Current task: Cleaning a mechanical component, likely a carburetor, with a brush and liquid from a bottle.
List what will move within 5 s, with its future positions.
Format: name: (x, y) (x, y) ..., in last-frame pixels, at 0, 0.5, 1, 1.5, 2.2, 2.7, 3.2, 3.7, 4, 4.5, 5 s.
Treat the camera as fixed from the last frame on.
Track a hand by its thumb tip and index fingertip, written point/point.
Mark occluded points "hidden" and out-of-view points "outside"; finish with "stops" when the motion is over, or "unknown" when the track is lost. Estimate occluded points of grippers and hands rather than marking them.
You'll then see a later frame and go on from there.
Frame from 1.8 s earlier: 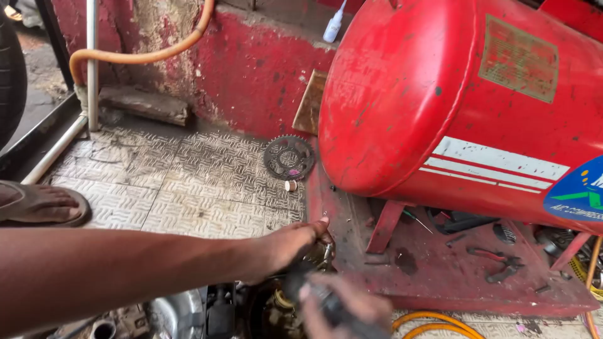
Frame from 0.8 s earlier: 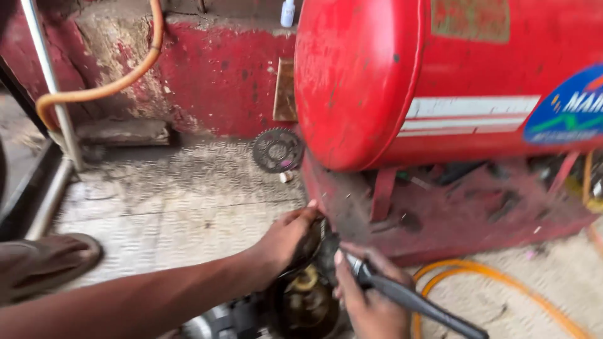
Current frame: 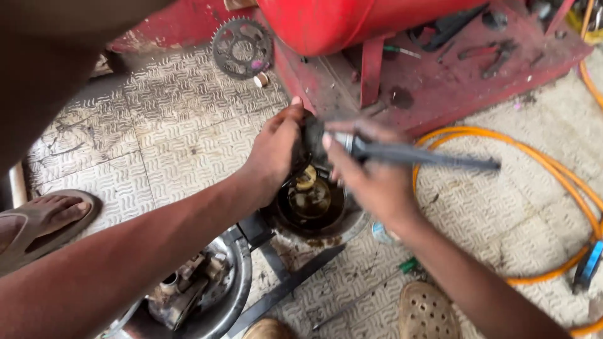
black-handled paintbrush: hidden (506, 54) hidden hidden (429, 65) (462, 10) hidden hidden hidden hidden (425, 79)
greasy metal carburetor part with hose: (303, 146) (302, 136) (306, 130) (308, 126) (311, 129) (314, 121) (311, 129) (307, 129) (317, 130) (317, 130) (318, 123)
left hand: (295, 101)/(315, 118) (298, 88)/(315, 110) (300, 86)/(309, 103) (297, 81)/(314, 102) (300, 85)/(312, 104) (304, 86)/(323, 102) (304, 81)/(316, 106) (296, 80)/(311, 105) (307, 80)/(321, 104) (302, 72)/(322, 104) (298, 74)/(323, 102)
right hand: (326, 143)/(325, 133) (340, 115)/(339, 105) (326, 122)/(323, 114) (328, 115)/(327, 107) (326, 134)/(323, 121) (343, 106)/(339, 99) (326, 127)/(325, 116) (333, 121)/(329, 109) (344, 107)/(341, 101) (350, 123)/(345, 113) (380, 151)/(378, 144)

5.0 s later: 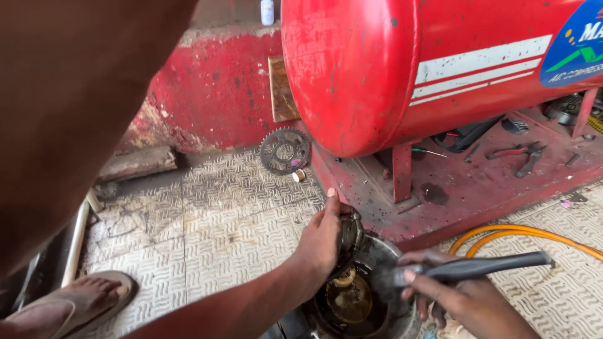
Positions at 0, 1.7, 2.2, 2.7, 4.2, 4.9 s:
black-handled paintbrush: (457, 270) (462, 327) (462, 327) (462, 327) (549, 189) (556, 154)
greasy metal carburetor part with hose: (347, 237) (334, 225) (291, 233) (338, 242) (355, 241) (369, 248)
left hand: (328, 195)/(351, 216) (320, 187)/(341, 208) (296, 174)/(320, 207) (324, 187)/(351, 211) (371, 243)/(361, 232) (378, 270)/(380, 227)

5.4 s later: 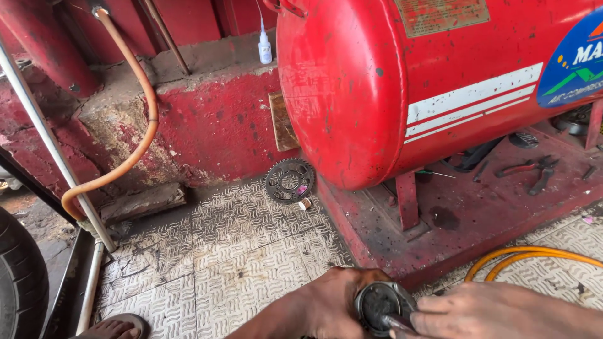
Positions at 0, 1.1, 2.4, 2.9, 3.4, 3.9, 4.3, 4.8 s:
black-handled paintbrush: (415, 330) outside outside outside outside outside outside outside
greasy metal carburetor part with hose: (382, 307) (376, 288) (384, 311) (363, 314) (361, 293) (373, 320) (392, 305) (390, 299)
left hand: outside/(390, 301) (370, 326)/(388, 277) outside/(388, 297) outside/(376, 297) (370, 328)/(365, 270) outside/(386, 303) outside/(401, 299) outside/(396, 290)
right hand: (441, 338)/(409, 324) (414, 281)/(395, 281) (413, 330)/(403, 316) (485, 302)/(467, 309) (382, 336)/(380, 318) (408, 338)/(398, 338) (471, 326)/(446, 308) (422, 294)/(422, 283)

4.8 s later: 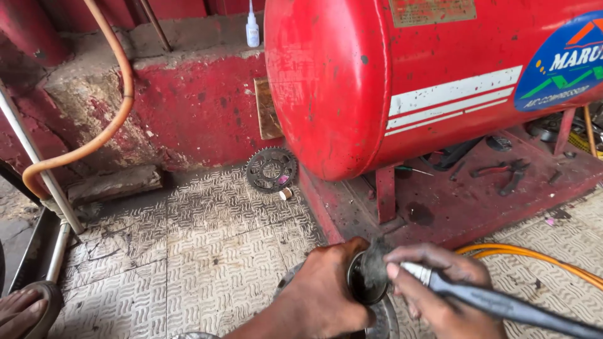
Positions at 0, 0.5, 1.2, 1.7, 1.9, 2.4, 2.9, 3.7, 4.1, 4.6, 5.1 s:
black-handled paintbrush: (481, 299) (464, 302) (479, 326) (466, 319) (381, 306) (390, 291) (408, 287) (416, 290) (389, 296) (464, 258) (360, 298)
greasy metal carburetor part with hose: (365, 277) (372, 265) (359, 275) (335, 274) (338, 268) (327, 253) (311, 227) (314, 230) (304, 237) (309, 244) (319, 240)
left hand: (364, 314)/(371, 270) (372, 303)/(381, 257) (364, 318)/(358, 271) (339, 256)/(361, 244) (338, 248)/(349, 256) (312, 216)/(338, 239) (294, 197)/(322, 212) (300, 201)/(324, 220) (293, 209)/(311, 230) (298, 215)/(322, 234) (300, 206)/(326, 225)
right hand: (395, 276)/(396, 265) (408, 281)/(410, 270) (419, 308)/(417, 296) (418, 304)/(419, 287) (364, 289)/(368, 263) (343, 272)/(342, 257) (323, 264)/(325, 245) (333, 263)/(331, 248) (323, 266)/(323, 250) (388, 241)/(387, 238) (335, 270)/(339, 260)

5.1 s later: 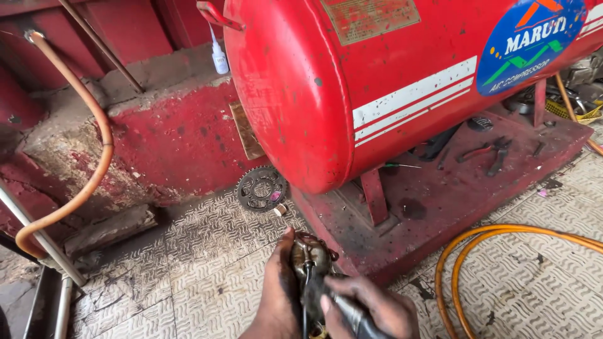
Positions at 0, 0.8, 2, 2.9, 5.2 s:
black-handled paintbrush: (358, 318) (371, 311) (387, 313) (464, 300) hidden
greasy metal carburetor part with hose: (311, 262) (309, 249) (324, 268) (315, 278) (323, 296)
left hand: (286, 230)/(315, 246) (287, 220)/(299, 224) (304, 229)/(322, 233) (300, 240)/(318, 259) (316, 304)/(322, 281)
right hand: (329, 292)/(332, 282) (316, 284)/(321, 275) (347, 284)/(348, 276) (378, 278)/(380, 270) unknown

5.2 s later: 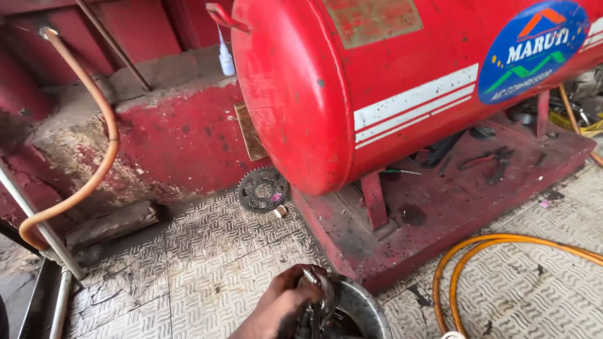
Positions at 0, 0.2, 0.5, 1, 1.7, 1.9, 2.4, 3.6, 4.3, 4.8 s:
greasy metal carburetor part with hose: (317, 294) (310, 292) (338, 300) (338, 303) (326, 294) (330, 292) (326, 295) (319, 296) (323, 294) (321, 290)
white squeeze bottle with blue label: hidden (493, 296) (428, 238) (375, 230) (331, 200) (328, 208) (346, 211) (340, 233) (357, 229) (361, 252)
left hand: (310, 302)/(316, 279) (322, 321)/(325, 275) (345, 332)/(341, 286) (354, 332)/(339, 289) (335, 322)/(324, 288) (342, 324)/(322, 281) (338, 325)/(319, 273) (319, 326)/(315, 275) (332, 326)/(313, 277) (354, 324)/(307, 255)

